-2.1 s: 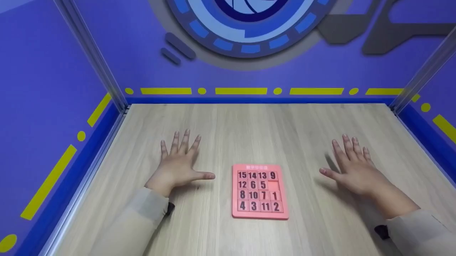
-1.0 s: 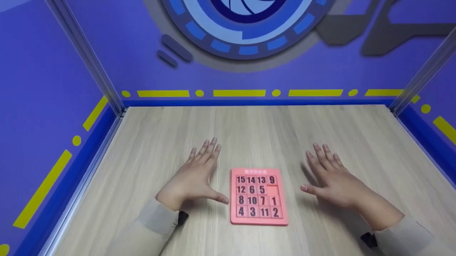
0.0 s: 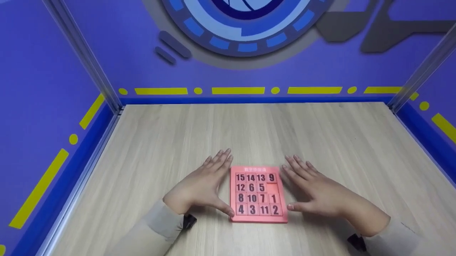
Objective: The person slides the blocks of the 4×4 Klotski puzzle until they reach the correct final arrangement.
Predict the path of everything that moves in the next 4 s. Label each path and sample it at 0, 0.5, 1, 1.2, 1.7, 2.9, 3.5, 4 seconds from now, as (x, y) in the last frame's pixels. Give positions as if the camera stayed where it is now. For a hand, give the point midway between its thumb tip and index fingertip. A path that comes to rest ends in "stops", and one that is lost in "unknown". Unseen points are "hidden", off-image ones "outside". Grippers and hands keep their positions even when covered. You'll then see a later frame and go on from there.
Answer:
number 5 tile: (261, 188) (261, 188) (261, 186) (261, 186) (260, 181) (270, 175) stops
number 7 tile: (262, 198) (262, 198) (262, 198) (262, 198) (262, 198) (261, 192) (261, 189) (260, 183)
left hand: (235, 185) (238, 189) (239, 195) (239, 195) (237, 190) unknown
right hand: (286, 186) (278, 199) (269, 209) (268, 210) (264, 203) (270, 214) (269, 212) (269, 204)

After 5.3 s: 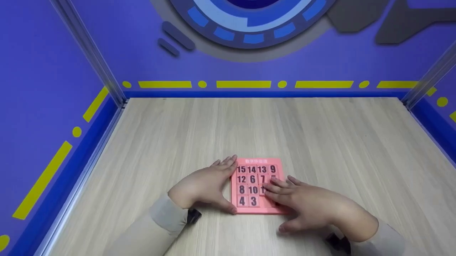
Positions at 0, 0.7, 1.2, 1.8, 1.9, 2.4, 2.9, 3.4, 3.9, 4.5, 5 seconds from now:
pink sliding puzzle board: (259, 186) (258, 179) (253, 171) stops
number 5 tile: (274, 178) (274, 178) (274, 178) (274, 178) (274, 178) (274, 178) (274, 178) (274, 178) (270, 166) (269, 168) (270, 175)
number 11 tile: (264, 190) (260, 175) stops
number 2 tile: (277, 200) (277, 200) (271, 183) (264, 184) (262, 184) stops
number 1 tile: hidden hidden (270, 173) (270, 173) (270, 173) (270, 173) (270, 176) (271, 185) stops
left hand: (239, 188) (238, 185) (235, 179) (237, 180) (237, 180) (236, 177) (236, 177) (236, 177) (235, 172) stops
right hand: (273, 213) (278, 199) (282, 201) (275, 206) (274, 206) (275, 192) (278, 195) (279, 200) (277, 181) (275, 186) (277, 192)

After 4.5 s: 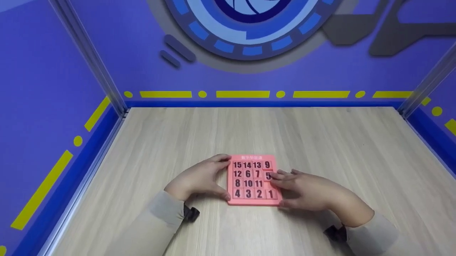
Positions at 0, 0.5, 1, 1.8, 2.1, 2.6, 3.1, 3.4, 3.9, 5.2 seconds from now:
number 9 tile: (267, 165) (267, 165) (267, 165) (267, 166) (267, 171) stops
right hand: (275, 195) (277, 200) (281, 176) (271, 183) (271, 187) (272, 185) (260, 177) (259, 178) (261, 175) (252, 173)

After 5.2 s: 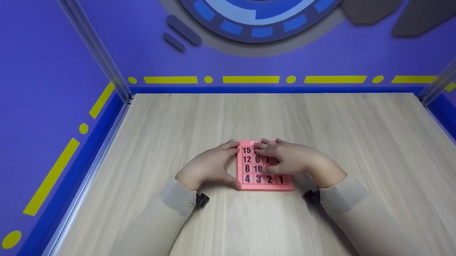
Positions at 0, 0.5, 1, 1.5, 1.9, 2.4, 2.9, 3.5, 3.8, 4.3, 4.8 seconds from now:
number 15 tile: (247, 150) (247, 150) (247, 150) (247, 151) (250, 150) (257, 151) hidden hidden hidden hidden hidden
number 12 tile: (247, 159) (247, 159) (247, 159) (247, 159) (247, 159) (247, 159) (247, 159) (246, 156) (246, 153) (246, 151) (246, 149)
right hand: (260, 162) (267, 162) (261, 161) (251, 166) (254, 166) (261, 164) (256, 170) (255, 173) (255, 169) (256, 167) (257, 166)

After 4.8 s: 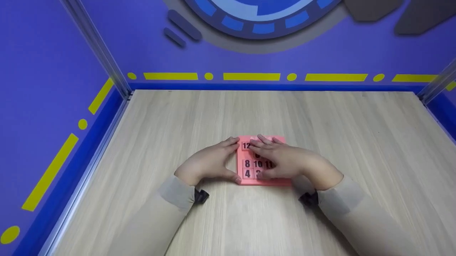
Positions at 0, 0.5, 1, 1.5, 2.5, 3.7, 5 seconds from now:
number 8 tile: (247, 164) (247, 162) (247, 155) stops
number 4 tile: (247, 174) (247, 174) (247, 174) (247, 174) (247, 171) (247, 163) (247, 161)
right hand: (257, 163) (255, 176) (254, 169) (254, 165) (257, 185) (258, 181) (266, 190)

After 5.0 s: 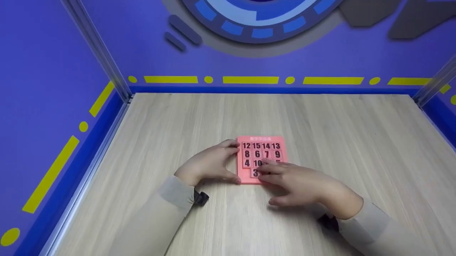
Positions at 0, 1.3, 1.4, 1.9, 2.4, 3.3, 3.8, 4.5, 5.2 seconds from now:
number 2 tile: hidden (269, 173) (268, 173) (263, 173) (258, 172) stops
number 1 tile: hidden hidden hidden hidden hidden (279, 173) (276, 174) (269, 173) (269, 173)
right hand: (266, 191) (277, 189) (277, 189) (272, 191) (270, 192) (292, 190) (288, 190) (284, 182) (283, 178)

